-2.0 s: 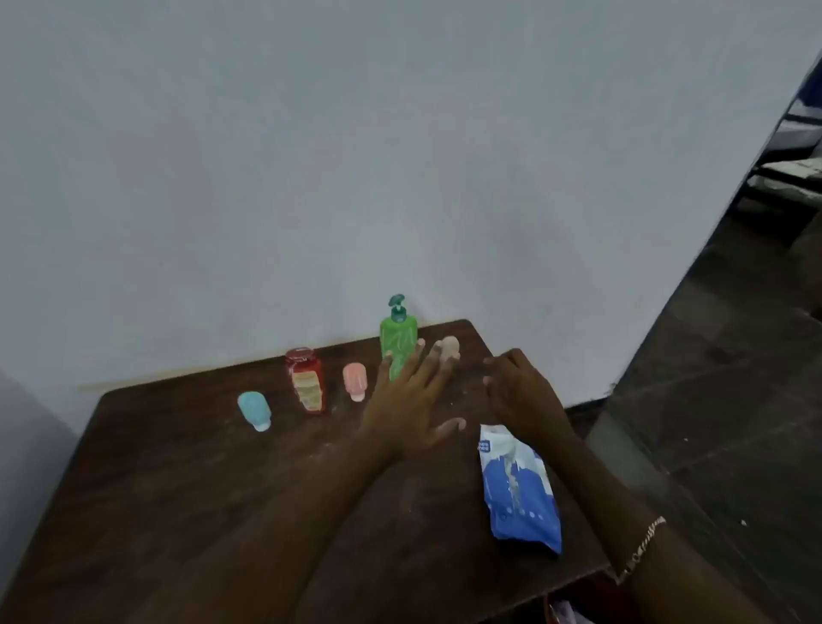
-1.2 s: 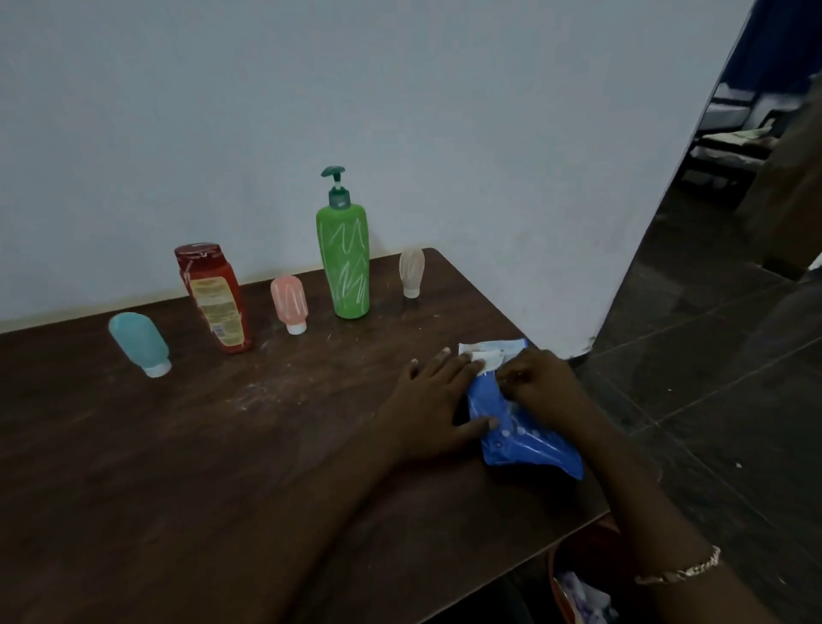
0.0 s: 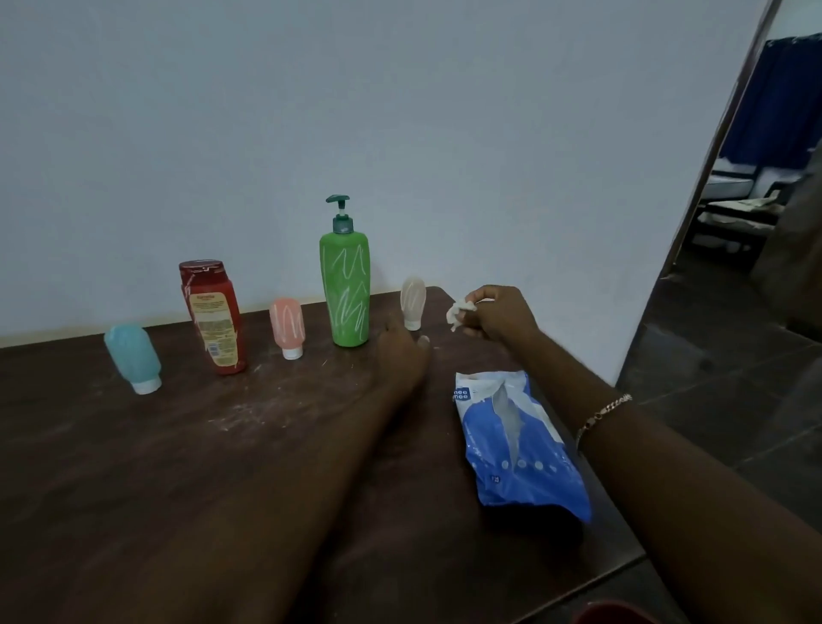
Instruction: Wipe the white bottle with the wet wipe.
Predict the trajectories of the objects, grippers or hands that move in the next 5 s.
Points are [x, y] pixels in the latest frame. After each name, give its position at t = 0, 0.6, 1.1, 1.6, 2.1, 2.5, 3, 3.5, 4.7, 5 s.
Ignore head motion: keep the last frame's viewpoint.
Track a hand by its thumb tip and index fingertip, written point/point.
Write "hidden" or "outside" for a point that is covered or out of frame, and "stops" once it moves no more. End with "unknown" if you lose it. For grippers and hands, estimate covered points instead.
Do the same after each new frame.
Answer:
small white bottle: [412, 302] [412, 297] [405, 307] [355, 361] [267, 409] [268, 413] stops
white wet wipe: [459, 313] [455, 310] [440, 315] [381, 351] [294, 401] [292, 418] [283, 421] [269, 430] [287, 429] [290, 427]
left hand: [423, 337]/[397, 323] [423, 319]/[395, 311] [412, 330]/[390, 320] [350, 390]/[338, 382] [257, 431]/[242, 400] [257, 435]/[238, 410] [258, 437]/[237, 417] [256, 437]/[237, 417] [255, 443]/[238, 418] [255, 443]/[237, 419]
right hand: [458, 314]/[465, 308] [454, 315]/[452, 308] [448, 321]/[445, 311] [385, 363]/[379, 343] [299, 409]/[282, 397] [300, 415]/[293, 409] [278, 430]/[283, 409] [277, 423]/[271, 424] [293, 421]/[288, 416] [296, 416]/[292, 415]

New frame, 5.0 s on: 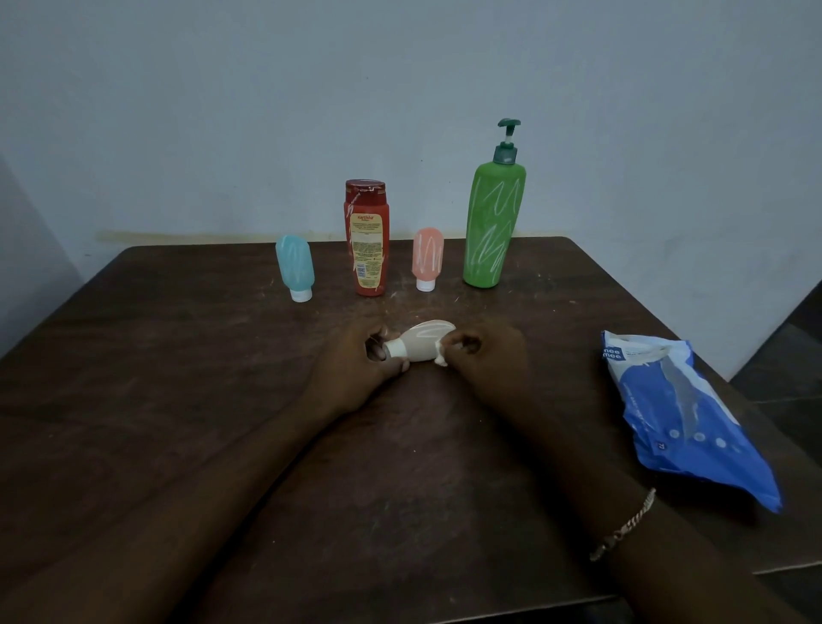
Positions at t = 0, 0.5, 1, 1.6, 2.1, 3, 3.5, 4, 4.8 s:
small white bottle: [420, 341] [420, 340] [421, 340] [420, 340] [423, 340] [416, 342] [418, 341] [402, 342] [410, 341]
white wet wipe: [441, 355] [446, 347] [452, 347] [455, 336] [458, 326] [434, 342] [441, 332] [413, 337] [428, 327]
right hand: [447, 346]/[443, 344] [449, 336]/[444, 332] [459, 337]/[455, 329] [454, 331]/[450, 320] [460, 329]/[464, 308] [433, 341]/[433, 331] [445, 330]/[446, 315] [417, 334]/[415, 321] [425, 329]/[424, 310]

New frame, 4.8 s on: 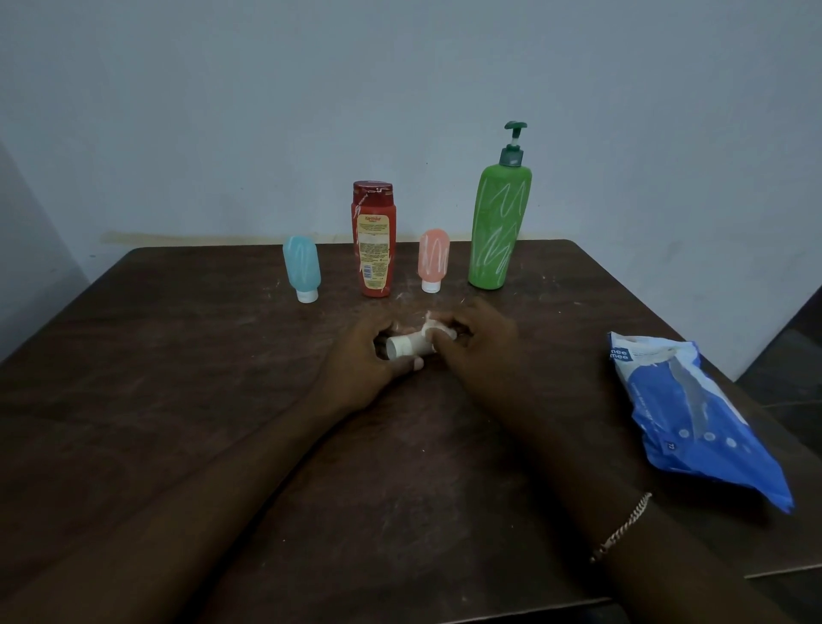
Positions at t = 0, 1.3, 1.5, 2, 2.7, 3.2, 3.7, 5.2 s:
white wet wipe: [435, 328] [428, 334] [460, 328] [452, 337] [444, 343] [462, 340] [452, 342] [435, 341]
left hand: [422, 360]/[404, 327] [421, 362]/[406, 334] [421, 358]/[407, 332] [410, 337]/[402, 330] [421, 362]/[410, 331] [419, 359]/[411, 331] [422, 360]/[400, 327] [420, 366]/[402, 335]
right hand: [433, 330]/[432, 311] [433, 332]/[426, 315] [462, 327]/[460, 315] [456, 336]/[459, 328] [445, 340]/[440, 326] [448, 344]/[449, 334] [448, 340]/[451, 327] [435, 341]/[430, 334]

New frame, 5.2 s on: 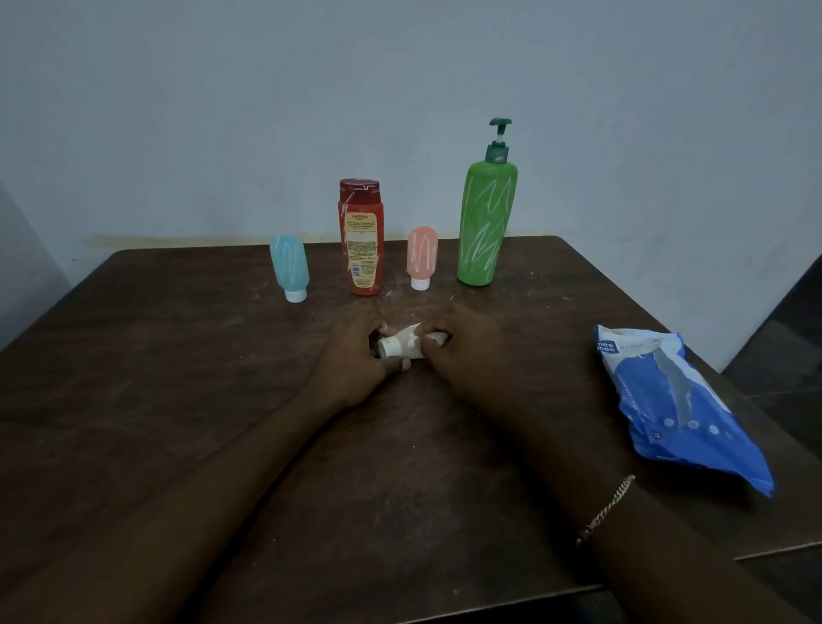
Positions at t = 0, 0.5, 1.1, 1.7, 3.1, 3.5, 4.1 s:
white wet wipe: [424, 337] [450, 341] [457, 339] [460, 338] [440, 331] [431, 332] [435, 343]
right hand: [425, 337]/[419, 330] [444, 341]/[442, 339] [452, 334]/[451, 332] [457, 329]/[451, 329] [442, 329]/[441, 320] [426, 330]/[424, 322] [428, 344]/[427, 340]

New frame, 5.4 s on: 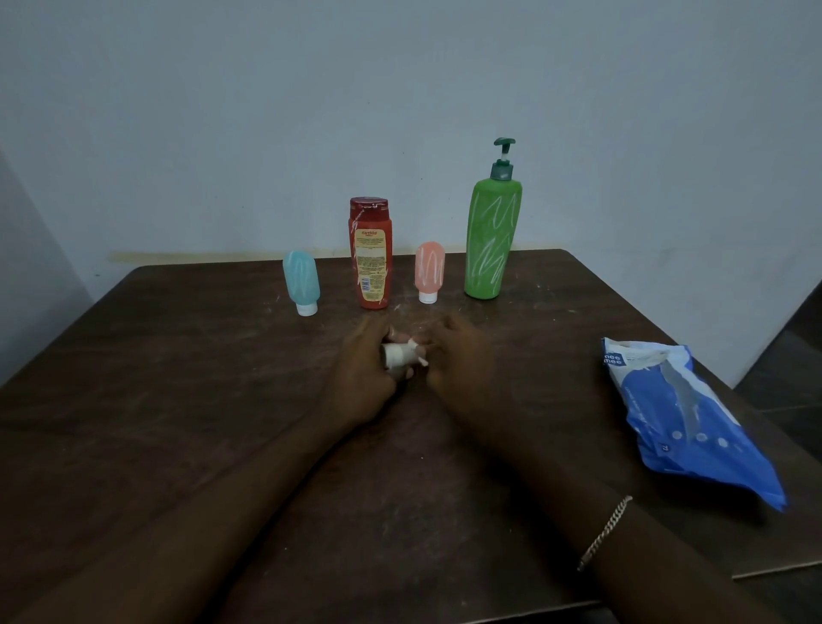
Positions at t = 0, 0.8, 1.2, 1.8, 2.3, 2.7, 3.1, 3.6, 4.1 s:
small white bottle: [403, 354] [411, 326] [413, 310] [416, 320] [406, 333] [378, 342] [395, 345] [395, 349] [415, 371]
white wet wipe: [420, 358] [448, 326] [420, 338] [453, 329] [447, 328] [438, 337] [429, 326] [411, 338] [422, 347]
left hand: [413, 370]/[403, 346] [398, 340]/[393, 321] [403, 331]/[404, 321] [409, 335]/[404, 317] [399, 335]/[393, 315] [395, 318]/[392, 313] [407, 364]/[399, 335] [411, 367]/[401, 345] [414, 378]/[418, 341]
right hand: [421, 358]/[414, 338] [453, 328]/[451, 317] [424, 341]/[426, 333] [461, 320]/[454, 313] [443, 330]/[440, 317] [437, 334]/[438, 323] [429, 333]/[426, 309] [426, 355]/[409, 330] [428, 342]/[420, 338]

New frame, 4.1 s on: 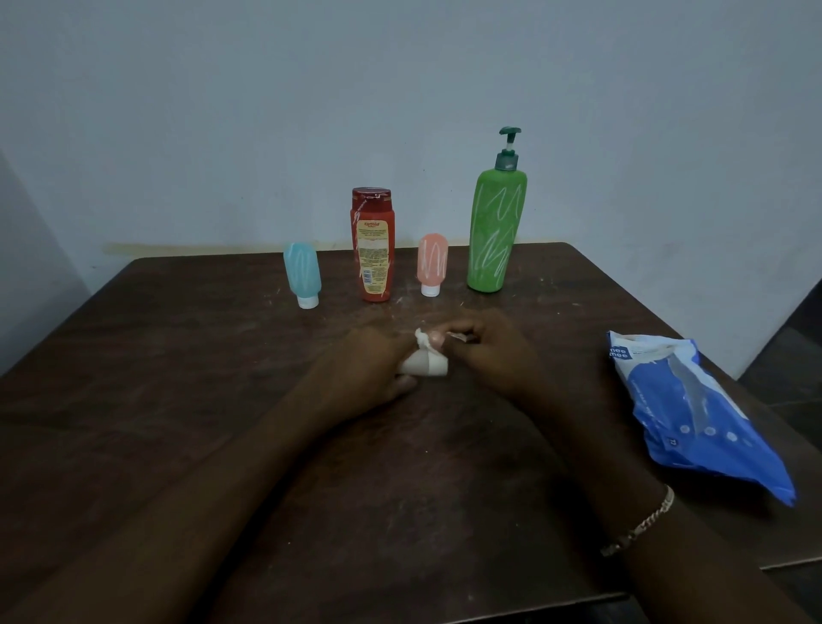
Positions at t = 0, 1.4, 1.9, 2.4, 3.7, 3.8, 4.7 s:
small white bottle: [419, 364] [378, 339] [381, 344] [387, 351] [391, 355] [394, 356] [391, 334]
white wet wipe: [426, 340] [425, 328] [408, 338] [409, 343] [412, 346] [419, 347] [441, 331]
left hand: [418, 371]/[421, 334] [406, 362]/[400, 326] [406, 363]/[402, 321] [412, 365]/[412, 331] [408, 368]/[414, 344] [402, 370]/[410, 351] [400, 353]/[399, 319]
right hand: [433, 335]/[424, 331] [437, 329]/[428, 315] [413, 341]/[412, 322] [415, 341]/[415, 333] [414, 342]/[408, 331] [419, 342]/[417, 338] [445, 332]/[441, 319]

